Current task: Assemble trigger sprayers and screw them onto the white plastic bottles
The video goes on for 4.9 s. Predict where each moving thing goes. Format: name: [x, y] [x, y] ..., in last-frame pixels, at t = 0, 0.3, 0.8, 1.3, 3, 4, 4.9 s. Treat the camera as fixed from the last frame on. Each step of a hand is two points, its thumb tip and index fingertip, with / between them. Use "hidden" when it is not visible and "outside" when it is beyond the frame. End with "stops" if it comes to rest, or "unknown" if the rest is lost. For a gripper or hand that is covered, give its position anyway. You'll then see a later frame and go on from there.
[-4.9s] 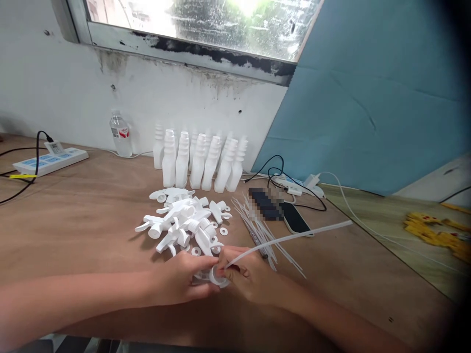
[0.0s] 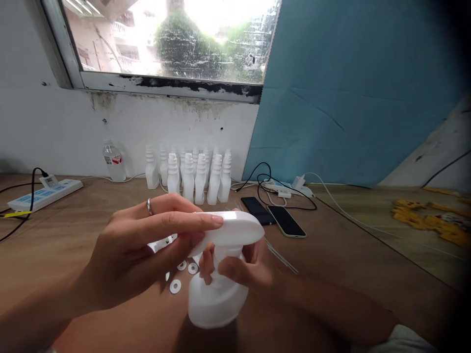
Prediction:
white trigger sprayer head: [228, 230] [228, 230] [231, 232] [230, 226] [153, 82] hidden [62, 150]
white plastic bottle: [217, 294] [217, 295] [219, 298] [221, 293] [153, 155] hidden [82, 186]
left hand: [192, 237]/[223, 221] [195, 236]/[225, 225] [195, 243]/[225, 229] [197, 234]/[225, 221] [137, 162]/[129, 151] unknown
right hand: [226, 273]/[219, 251] [232, 266]/[222, 250] [227, 271]/[207, 257] [243, 250]/[213, 258] [289, 165]/[273, 142] [310, 165]/[307, 138] [221, 275]/[227, 277]

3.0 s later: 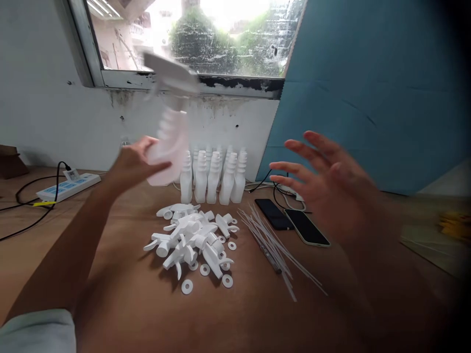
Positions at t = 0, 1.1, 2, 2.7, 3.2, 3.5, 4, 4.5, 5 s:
white trigger sprayer head: [171, 76] hidden [83, 145] stops
white plastic bottle: [168, 152] hidden [100, 181] stops
white trigger sprayer head: [199, 231] [199, 231] [204, 233] [223, 287] [222, 310] [221, 310] [220, 314] stops
small white ring gasket: [227, 281] [227, 281] [228, 280] [228, 288] [227, 295] [224, 295] [222, 300] stops
right hand: [333, 165]/[308, 138] [366, 165]/[357, 133] [236, 281]/[242, 284] [240, 282]/[242, 280] [236, 296]/[235, 299] [237, 310]/[232, 307] [233, 314]/[226, 310] [235, 312]/[231, 311] [238, 306]/[227, 311]

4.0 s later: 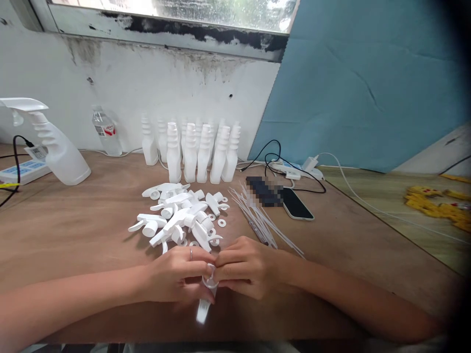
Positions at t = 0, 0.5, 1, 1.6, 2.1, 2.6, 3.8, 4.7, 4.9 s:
thin translucent dip tube: hidden hidden hidden hidden hidden hidden [261, 222] [255, 209] [257, 210]
left hand: [212, 302]/[213, 286] [212, 298]/[212, 289] [212, 295]/[210, 287] [212, 296]/[209, 287] [212, 296]/[211, 285] [213, 298]/[208, 286] [216, 301]/[227, 271] stops
right hand: [221, 285]/[214, 283] [222, 284]/[219, 283] [226, 278]/[215, 283] [225, 279]/[215, 284] [224, 280]/[220, 279] [228, 268]/[218, 267] [252, 207]/[257, 210] [254, 213]/[252, 218] [254, 212]/[251, 218]

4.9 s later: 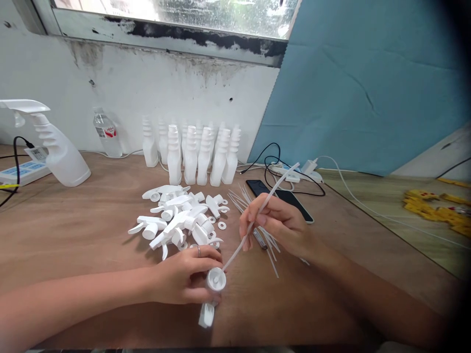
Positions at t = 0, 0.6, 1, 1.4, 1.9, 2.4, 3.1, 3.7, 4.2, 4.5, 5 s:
white trigger sprayer head: [213, 293] [213, 292] [212, 291] [212, 292] [216, 273] [262, 212] [373, 66] outside outside outside [286, 143]
white plastic bottle: [174, 160] [174, 160] [174, 160] [174, 160] [174, 160] [174, 160] [174, 161] [174, 146] [196, 157] [203, 158] [235, 242]
thin translucent dip tube: [258, 213] [239, 207] [261, 222] [253, 233] [229, 204] [243, 185] [267, 151] [311, 105] [327, 105] [313, 112] hidden
left hand: [218, 305]/[229, 276] [220, 305]/[225, 283] [220, 304]/[226, 283] [220, 302]/[223, 285] [223, 254]/[217, 266] [183, 141]/[172, 131] [181, 152]/[169, 141] [179, 147]/[181, 128] [190, 165]/[201, 144] [196, 169]/[208, 147] [237, 243]/[253, 216]
right hand: [256, 215]/[253, 221] [223, 267]/[218, 270] [223, 267]/[221, 281] [222, 270]/[222, 285] [236, 245]/[222, 239] unknown

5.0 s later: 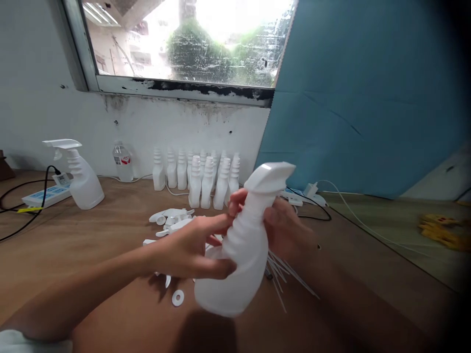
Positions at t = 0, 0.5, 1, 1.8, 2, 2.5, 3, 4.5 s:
white trigger sprayer head: [265, 183] hidden hidden [236, 239] [236, 241] [236, 247] [236, 252] hidden
white plastic bottle: [234, 267] [225, 287] [216, 296] [223, 297] [222, 297] [221, 302] [222, 307] [221, 311]
left hand: [234, 267]/[248, 242] [204, 233]/[217, 229] [220, 222]/[237, 202] [233, 226]/[246, 219] [232, 230]/[246, 225] [232, 238]/[243, 233] [233, 240]/[244, 234] [214, 189]/[231, 198]
right hand: [269, 206]/[237, 199] [245, 244]/[220, 240] [237, 253]/[214, 248] [247, 256]/[216, 264] [245, 263]/[218, 274] [235, 268]/[217, 251] [248, 269]/[223, 283] [271, 269]/[224, 267]

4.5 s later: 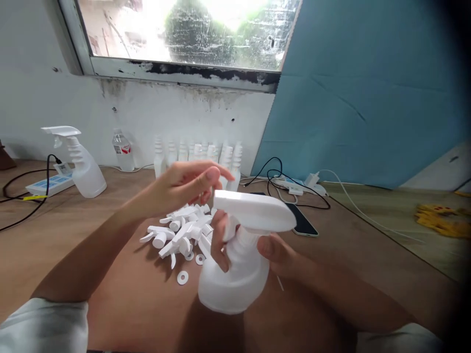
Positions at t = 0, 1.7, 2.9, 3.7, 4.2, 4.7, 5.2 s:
white trigger sprayer head: [254, 214] [89, 137] stops
white plastic bottle: [234, 277] [107, 176] stops
white trigger sprayer head: [177, 239] [177, 239] [186, 238] [200, 233] [217, 276] [212, 274] [209, 272]
small white ring gasket: hidden hidden hidden hidden [228, 246] [216, 267] [215, 270]
left hand: [221, 171]/[237, 183] [112, 181]/[98, 182] [193, 246]/[203, 228] [197, 243]/[204, 225] [214, 295]/[221, 268] [215, 286]/[211, 268] [209, 284]/[212, 268]
right hand: [278, 244]/[231, 245] [440, 133]/[311, 122] [225, 256]/[226, 254] [234, 258]/[234, 258] [235, 250]/[226, 247] [224, 262]/[219, 270] [227, 274]/[216, 274]

